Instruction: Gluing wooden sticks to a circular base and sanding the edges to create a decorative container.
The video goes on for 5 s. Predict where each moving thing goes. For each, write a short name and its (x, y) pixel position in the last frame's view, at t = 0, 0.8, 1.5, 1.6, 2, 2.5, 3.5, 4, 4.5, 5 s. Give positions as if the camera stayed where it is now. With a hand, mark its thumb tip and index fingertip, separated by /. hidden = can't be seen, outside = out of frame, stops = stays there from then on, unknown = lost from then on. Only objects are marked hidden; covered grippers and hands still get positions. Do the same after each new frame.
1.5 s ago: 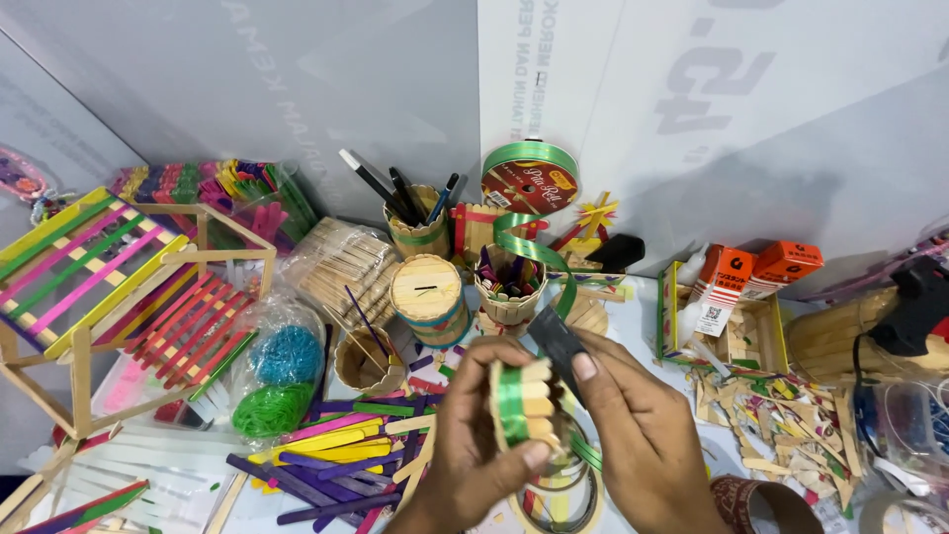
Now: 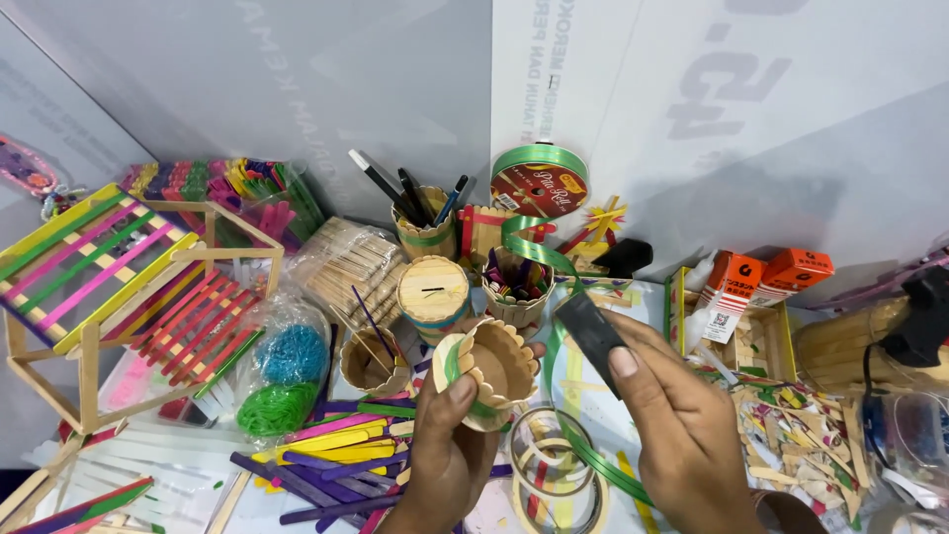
small wooden stick container with green ribbon band: (485, 374) (502, 385) (514, 393) (514, 394) (517, 398) (519, 397) (518, 397) (519, 397) (521, 400) (525, 405)
folded piece of black sandpaper: (595, 340) (554, 349) (570, 360) (570, 359) (594, 335) (574, 352) (572, 357) (576, 350) (570, 359) (572, 360)
left hand: (467, 378)/(492, 326) (475, 375)/(524, 412) (503, 403)/(520, 343) (503, 403)/(518, 344) (507, 410)/(519, 345) (512, 407)/(524, 344) (509, 407)/(521, 344) (515, 414)/(514, 348) (523, 420)/(517, 348) (531, 433)/(519, 355)
right hand: (622, 356)/(586, 327) (578, 361)/(559, 353) (595, 352)/(573, 363) (594, 350)/(571, 363) (617, 338)/(592, 338) (597, 345)/(575, 352) (589, 352)/(566, 350) (601, 348)/(574, 349) (592, 351)/(566, 361) (595, 352)/(567, 360)

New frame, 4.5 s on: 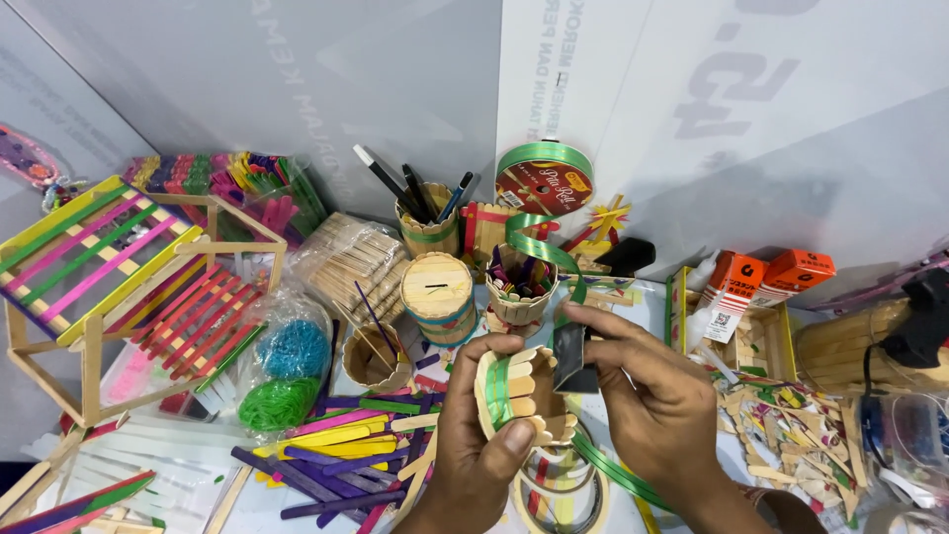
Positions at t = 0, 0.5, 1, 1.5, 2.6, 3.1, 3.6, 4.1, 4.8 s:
small wooden stick container with green ribbon band: (525, 398) (530, 403) (535, 414) (541, 419) (528, 404) (502, 378) (500, 376) (495, 369) (489, 371)
folded piece of black sandpaper: (574, 357) (576, 358) (580, 363) (584, 359) (596, 334) (569, 347) (576, 346) (559, 352) (565, 352)
left hand: (528, 417)/(521, 346) (536, 431)/(523, 353) (551, 457)/(528, 364) (566, 468)/(528, 351) (542, 452)/(513, 338) (491, 396)/(508, 321) (496, 400)/(501, 317) (481, 374)/(519, 339) (495, 393)/(501, 315)
right hand: (596, 350)/(570, 360) (599, 350)/(571, 359) (600, 354)/(574, 364) (608, 354)/(584, 360) (609, 343)/(594, 333) (585, 374)/(581, 352) (579, 380)/(571, 350) (562, 386)/(554, 354) (572, 385)/(561, 360)

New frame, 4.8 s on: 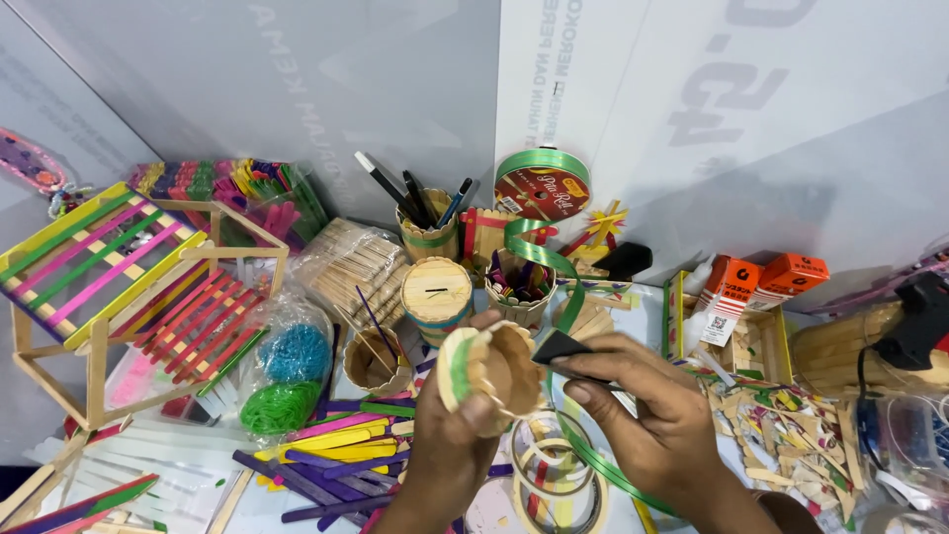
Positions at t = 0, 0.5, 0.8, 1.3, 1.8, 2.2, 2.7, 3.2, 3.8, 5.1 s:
small wooden stick container with green ribbon band: (489, 374) (526, 410) (533, 419) (543, 431) (533, 422) (545, 436) stops
folded piece of black sandpaper: (565, 355) (577, 360) (579, 363) (582, 363) (576, 368) (577, 360) (580, 363) (589, 360) (581, 361) (581, 361)
left hand: (496, 396)/(501, 318) (547, 456)/(518, 344) (558, 478)/(520, 354) (572, 484)/(531, 369) (560, 475)/(518, 356) (575, 490)/(533, 374) (572, 497)/(534, 374) (565, 488)/(529, 366) (565, 490)/(531, 369) (563, 499)/(533, 376)
right hand: (571, 387)/(561, 363) (588, 369)/(581, 372) (605, 369)/(589, 382) (609, 376)/(588, 388) (595, 381)/(584, 358) (606, 380)/(582, 381) (613, 379)/(584, 384) (620, 370)/(593, 374) (615, 371)/(583, 381) (613, 376)/(584, 382)

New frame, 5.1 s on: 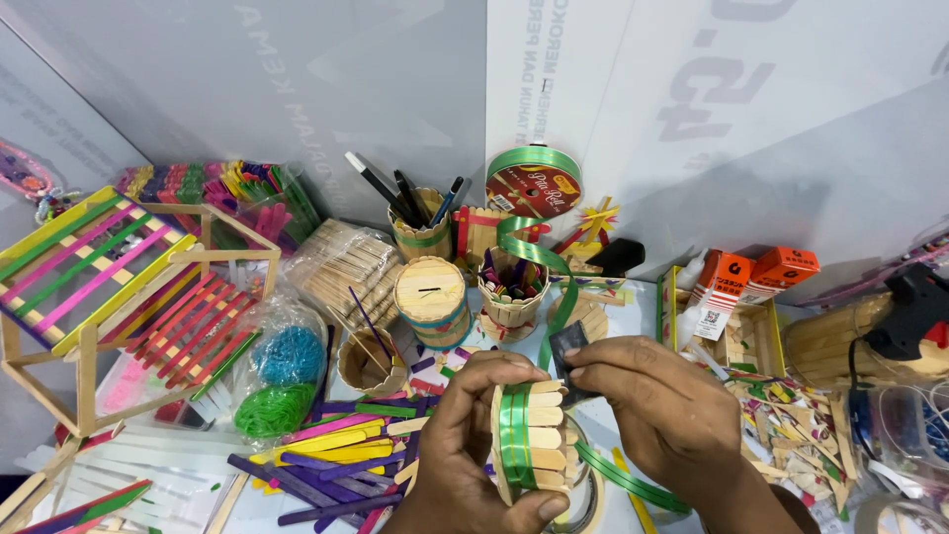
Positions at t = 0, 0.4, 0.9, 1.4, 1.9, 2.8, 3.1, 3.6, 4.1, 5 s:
small wooden stick container with green ribbon band: (534, 438) (533, 438) (532, 435) (519, 424) (514, 423) (511, 418) (511, 418) (499, 408) (479, 389) (510, 374)
folded piece of black sandpaper: (572, 359) (574, 359) (575, 357) (592, 349) (572, 364) (569, 373) (575, 385) (576, 391) (602, 391) (567, 385)
left hand: (556, 498)/(525, 375) (560, 495)/(527, 376) (557, 492)/(525, 373) (550, 479)/(506, 362) (547, 483)/(497, 361) (545, 479)/(491, 359) (546, 477)/(490, 361) (531, 461)/(480, 351) (489, 428)/(468, 319) (467, 343)/(537, 354)
right hand: (605, 374)/(576, 381) (611, 379)/(575, 387) (602, 369)/(576, 373) (614, 361)/(597, 356) (592, 383)/(570, 373) (593, 382)/(568, 375) (592, 393)/(573, 393) (586, 394)/(567, 384) (607, 383)/(592, 379) (546, 388)/(550, 360)

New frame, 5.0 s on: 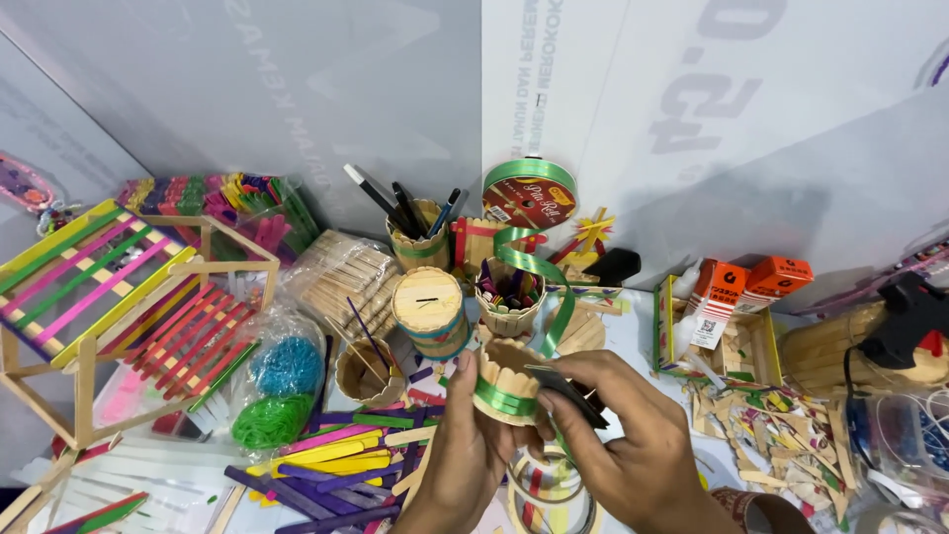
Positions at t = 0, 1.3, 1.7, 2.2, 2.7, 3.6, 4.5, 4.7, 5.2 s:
small wooden stick container with green ribbon band: (510, 383) (500, 378) (491, 373) (485, 369) (486, 368) (485, 369) (484, 375) (488, 376) (480, 375)
folded piece of black sandpaper: (566, 393) (551, 350) (531, 371) (531, 362) (544, 360) (534, 365) (550, 385) (556, 382) (550, 377)
left hand: (467, 352)/(536, 363) (510, 396)/(500, 345) (507, 394)/(498, 346) (504, 394)/(491, 343) (504, 391)/(485, 342) (509, 393)/(484, 341) (521, 399)/(462, 346) (522, 400)/(463, 345) (516, 395)/(453, 342)
right hand: (545, 396)/(549, 369) (568, 373)/(545, 349) (559, 410)/(524, 377) (548, 395)/(527, 367) (563, 383)/(541, 356) (554, 391)/(531, 364) (550, 396)/(545, 372) (555, 387)/(548, 357) (554, 386)/(550, 368)

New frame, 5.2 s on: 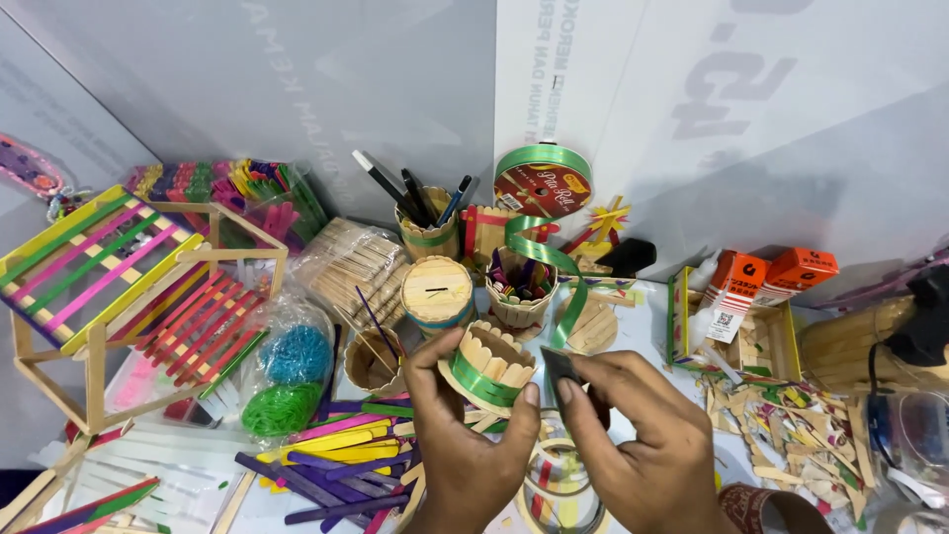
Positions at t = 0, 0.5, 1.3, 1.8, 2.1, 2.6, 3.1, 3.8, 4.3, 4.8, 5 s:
small wooden stick container with green ribbon band: (489, 369) (507, 384) (514, 370) (519, 365) (514, 365) (512, 364) (513, 365) (513, 365) (502, 357) (518, 372) (519, 372)
folded piece of black sandpaper: (562, 374) (560, 378) (574, 379) (595, 345) (564, 350) (563, 359) (567, 347) (583, 339) (596, 369) (575, 383) (575, 381)
left hand: (526, 391)/(462, 336) (535, 398)/(479, 357) (562, 400)/(485, 338) (528, 382)/(509, 336) (519, 376)/(507, 338) (513, 374)/(504, 338) (511, 367)/(513, 333) (504, 363)/(513, 340) (518, 375)/(489, 332) (551, 399)/(504, 339) (551, 400)/(505, 338)
right hand: (566, 383)/(563, 364) (567, 382)/(556, 356) (580, 380)/(570, 362) (609, 365)/(609, 347) (578, 369)/(565, 357) (574, 387)/(568, 364) (577, 371)/(567, 355) (590, 364)/(577, 345) (606, 365)/(606, 341) (585, 380)/(574, 361) (582, 378)/(575, 355)

